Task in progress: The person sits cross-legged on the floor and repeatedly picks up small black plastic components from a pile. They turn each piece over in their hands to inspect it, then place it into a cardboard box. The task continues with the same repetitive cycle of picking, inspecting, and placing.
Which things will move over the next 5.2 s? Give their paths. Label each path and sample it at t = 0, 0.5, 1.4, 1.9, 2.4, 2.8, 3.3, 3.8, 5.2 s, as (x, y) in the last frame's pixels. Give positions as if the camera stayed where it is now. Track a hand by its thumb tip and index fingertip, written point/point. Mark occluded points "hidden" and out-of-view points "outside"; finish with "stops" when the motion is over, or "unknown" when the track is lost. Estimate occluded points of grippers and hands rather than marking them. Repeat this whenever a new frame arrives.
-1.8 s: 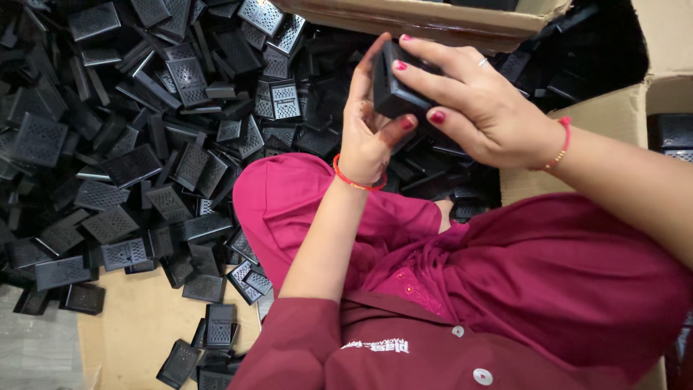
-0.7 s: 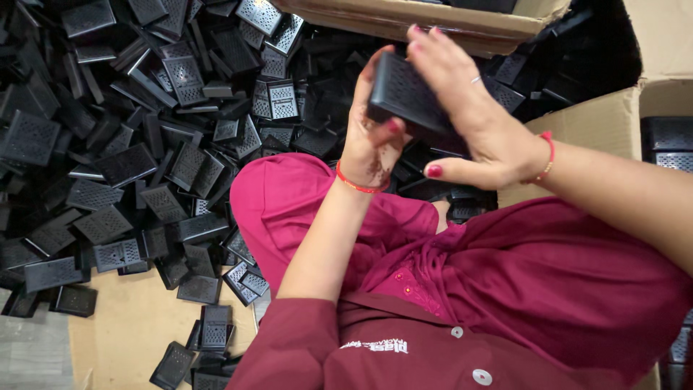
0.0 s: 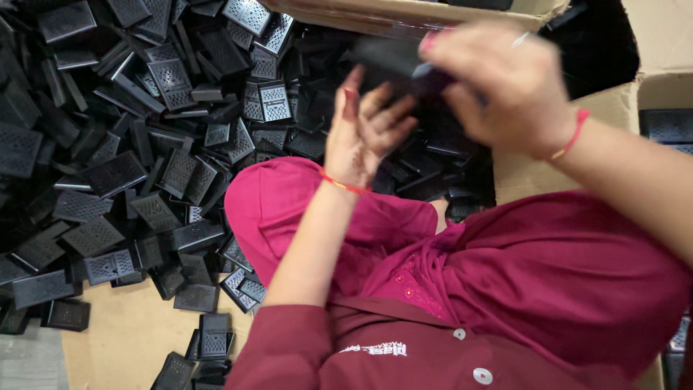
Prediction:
black plastic case half: hidden hidden (291, 82) (445, 116) (441, 105) (438, 92) (414, 71) (415, 73) hidden
black plastic case half: hidden hidden hidden hidden hidden (329, 105) (395, 83) (400, 69) hidden
left hand: (337, 91)/(356, 67) (248, 72)/(247, 70) (302, 92)/(281, 84) (385, 139)/(382, 111) (345, 133)/(322, 110) (359, 124)/(322, 97) (413, 105)/(381, 37) (417, 93)/(385, 36) (271, 73)/(269, 67)
right hand: (459, 80)/(441, 52) (546, 18)/(550, 27) (445, 109)/(439, 56) (444, 167)/(427, 79) (443, 127)/(422, 77) (443, 110)/(416, 60) (425, 105)/(414, 40) (438, 99)/(420, 41) unknown

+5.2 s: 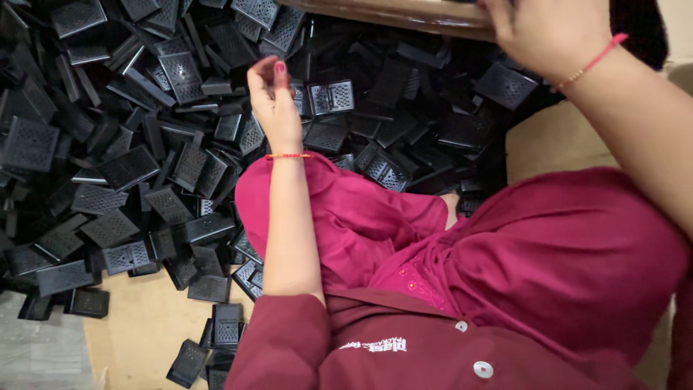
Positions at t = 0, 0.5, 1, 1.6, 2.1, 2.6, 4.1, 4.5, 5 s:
black plastic case half: (330, 97) (330, 97) (374, 95) (427, 92) (452, 94) (458, 70) (448, 57) (455, 60) (456, 70)
black plastic case half: hidden hidden hidden hidden (385, 84) (389, 76) (425, 39) (430, 42) (429, 52)
left hand: (279, 64)/(278, 59) (335, 101)/(325, 80) (331, 121)/(318, 97) (411, 91)/(418, 70) (376, 108)/(377, 73) (372, 95)/(369, 51) (451, 105)/(401, 25) (465, 105)/(409, 32) (467, 111)/(407, 42)

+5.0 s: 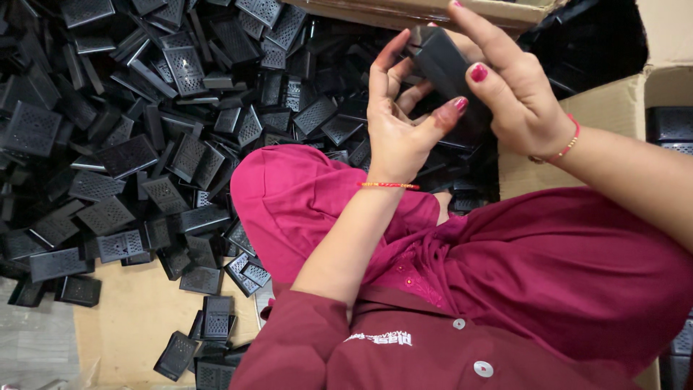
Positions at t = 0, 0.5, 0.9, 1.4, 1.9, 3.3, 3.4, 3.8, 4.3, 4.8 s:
black plastic case half: (448, 67) (431, 72) (432, 78) (420, 65) (421, 67) (430, 72) (426, 70) (425, 75) (423, 87) (403, 82)
black plastic case half: (424, 52) (420, 74) (419, 63) (410, 68) (410, 74) (403, 68) (407, 72) (408, 78) (410, 91) (398, 97)
left hand: (460, 110)/(404, 43) (436, 103)/(390, 38) (440, 107)/(391, 44) (434, 99)/(376, 39) (372, 87)/(375, 31) (431, 113)/(403, 37) (433, 116)/(406, 39) (432, 124)/(410, 46) (427, 124)/(410, 54) (359, 83)/(381, 52)
right hand: (475, 68)/(461, 9) (449, 115)/(428, 36) (456, 112)/(443, 31) (447, 121)/(438, 48) (431, 124)/(445, 32) (449, 115)/(426, 70) (451, 114)/(428, 70) (456, 115)/(427, 78) (444, 123)/(421, 64) (441, 116)/(433, 82)

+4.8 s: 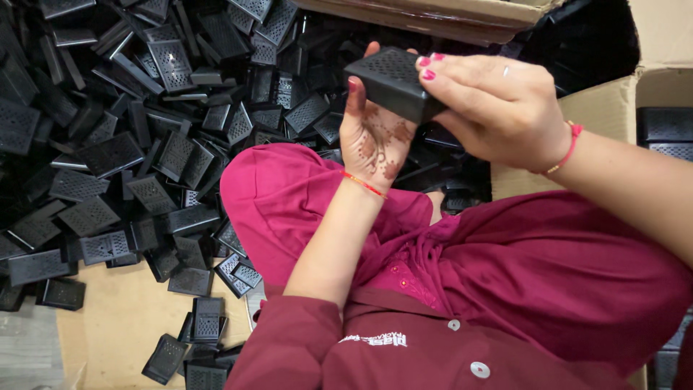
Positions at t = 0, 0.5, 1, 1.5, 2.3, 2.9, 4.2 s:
black plastic case half: hidden hidden hidden hidden (412, 114) (470, 77) (410, 81)
left hand: (352, 80)/(374, 49) (336, 110)/(365, 87) (293, 76)/(291, 75) (362, 145)/(361, 102) (365, 85)/(387, 90) (372, 97)/(387, 74) (416, 125)/(392, 39)
right hand: (434, 115)/(428, 80) (433, 117)/(426, 79) (519, 27)/(521, 43) (469, 46)/(484, 40) (424, 104)/(419, 76) (499, 31)/(495, 33) (433, 136)/(406, 89)

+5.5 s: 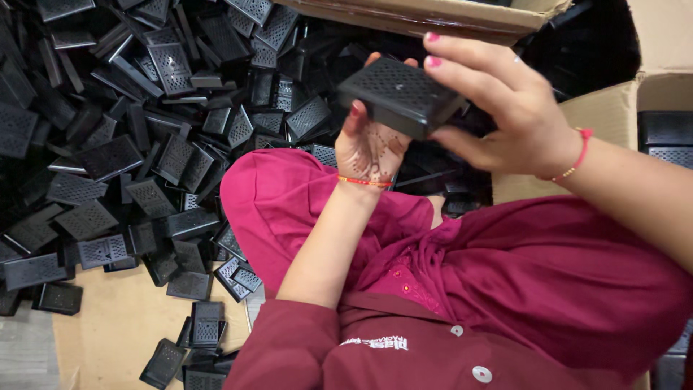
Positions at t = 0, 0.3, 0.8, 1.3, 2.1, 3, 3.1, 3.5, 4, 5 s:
black plastic case half: hidden hidden hidden hidden (431, 87) (409, 88) (414, 81) (429, 83) (418, 86) (396, 97)
black plastic case half: hidden hidden hidden hidden hidden (393, 99) (395, 97) (395, 87) (396, 88) (394, 115)
left hand: (355, 108)/(375, 60) (357, 92)/(373, 49) (300, 85)/(290, 79) (346, 135)/(324, 104) (405, 149)/(392, 125) (401, 121)/(390, 50) (408, 121)/(396, 46) (412, 119)/(394, 35) (413, 122)/(393, 43) (343, 99)/(385, 64)
right hand: (427, 137)/(426, 69) (469, 107)/(456, 79) unknown

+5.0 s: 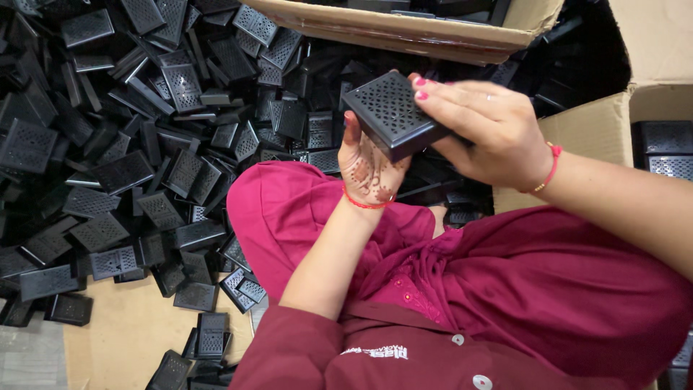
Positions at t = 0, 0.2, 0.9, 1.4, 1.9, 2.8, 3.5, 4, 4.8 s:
black plastic case half: (396, 110) (399, 113) (469, 26) hidden hidden hidden hidden hidden hidden
black plastic case half: (394, 128) (390, 124) (465, 36) hidden hidden hidden hidden hidden hidden
black plastic case half: hidden hidden hidden hidden hidden (426, 108) (423, 96) (417, 92) (399, 98)
black plastic case half: hidden hidden hidden hidden hidden (294, 105) (370, 118) (404, 100) (397, 111)
left hand: (346, 113)/(385, 80) (367, 122)/(384, 78) (328, 95)/(315, 80) (312, 102)/(307, 97) (340, 159)/(331, 145) (316, 122)/(303, 100) (367, 137)/(356, 85) (414, 124)/(388, 66) (381, 107)/(371, 81)
right hand: (429, 130)/(420, 97) (412, 149)/(406, 116) (502, 51)/(498, 44) (543, 49)/(548, 55) (470, 65)/(481, 51) (430, 141)/(415, 75) (432, 120)/(419, 65) (430, 122)/(415, 68) (429, 128)/(418, 87)

